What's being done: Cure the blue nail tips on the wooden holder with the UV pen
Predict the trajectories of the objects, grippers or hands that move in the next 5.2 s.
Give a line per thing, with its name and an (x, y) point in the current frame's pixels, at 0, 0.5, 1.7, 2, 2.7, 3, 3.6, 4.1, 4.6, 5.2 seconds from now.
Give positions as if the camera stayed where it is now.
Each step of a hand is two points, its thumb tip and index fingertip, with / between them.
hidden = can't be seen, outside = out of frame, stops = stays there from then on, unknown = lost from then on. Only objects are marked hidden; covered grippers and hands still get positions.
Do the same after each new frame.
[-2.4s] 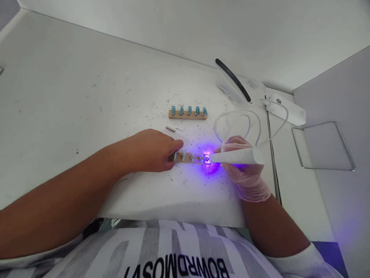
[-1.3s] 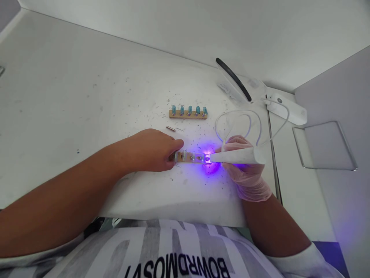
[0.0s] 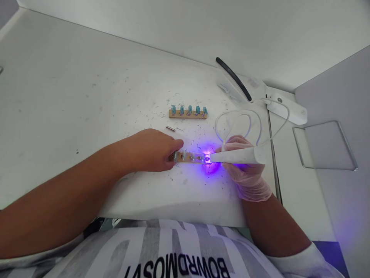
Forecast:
white corded UV pen: (238, 157) (238, 156) (238, 157) (238, 157) (238, 157) (238, 157) (238, 157) (237, 155) (234, 144) (226, 146)
wooden holder with pale blue nail tips: (191, 158) (191, 158) (191, 158) (191, 158) (191, 158) (191, 158) (191, 157) (191, 157) (194, 159) (198, 180)
left hand: (168, 160)/(166, 158) (168, 161)/(166, 157) (167, 161)/(165, 158) (168, 161)/(166, 158) (168, 161)/(165, 158) (168, 161)/(166, 158) (169, 161)/(166, 158) (168, 160)/(165, 158) (172, 160)/(166, 156) (187, 154)/(190, 141)
right hand: (219, 157)/(220, 156) (219, 157)/(219, 157) (221, 158)/(220, 153) (221, 158)/(220, 153) (221, 157)/(220, 157) (220, 158)/(219, 156) (220, 157)/(219, 156) (221, 155)/(221, 151) (218, 145)/(221, 139) (220, 144)/(219, 138)

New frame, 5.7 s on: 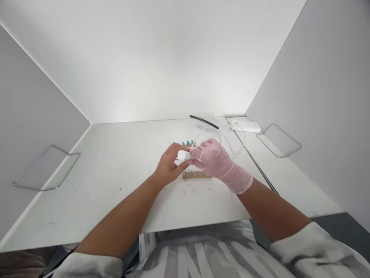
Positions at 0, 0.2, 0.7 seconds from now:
white corded UV pen: (188, 156) (181, 154) (175, 150)
left hand: (192, 161)/(191, 151) (187, 157)/(184, 149) (180, 152)/(178, 145)
right hand: (187, 155)/(190, 151) (204, 161)/(208, 144) (210, 178)/(208, 171)

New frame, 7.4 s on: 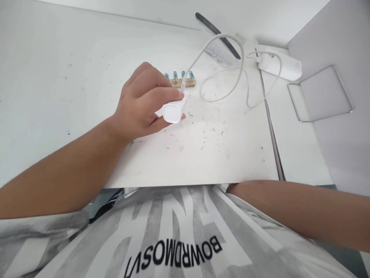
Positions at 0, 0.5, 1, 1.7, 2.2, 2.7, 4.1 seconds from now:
white corded UV pen: (175, 108) (175, 111) (183, 126) (192, 132) (195, 137) (197, 135) (258, 77)
left hand: (178, 141)/(183, 100) (179, 138)/(178, 101) (184, 128)/(181, 116) (191, 128)/(189, 139) (192, 132)/(196, 142) (190, 134)/(191, 151) (149, 87)/(150, 78)

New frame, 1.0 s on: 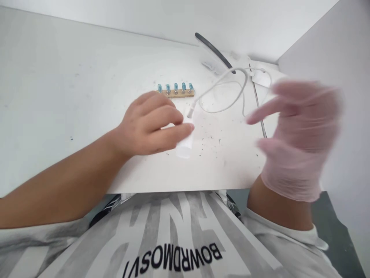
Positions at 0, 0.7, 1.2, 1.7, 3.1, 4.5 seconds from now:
white corded UV pen: (185, 136) (193, 141) (196, 146) (198, 144) (251, 94) (254, 90)
wooden holder with bright blue nail tips: (176, 92) (176, 92) (176, 92) (176, 92) (174, 91) (192, 124)
left hand: (185, 138)/(183, 127) (192, 138)/(190, 148) (193, 142)/(197, 151) (191, 143)/(192, 159) (151, 97)/(152, 88) (173, 122)/(171, 119)
right hand: (240, 131)/(252, 93) (197, 131)/(199, 124) (196, 135)/(198, 137) (200, 135)/(194, 140) (230, 95)/(234, 91) (236, 94)/(239, 90)

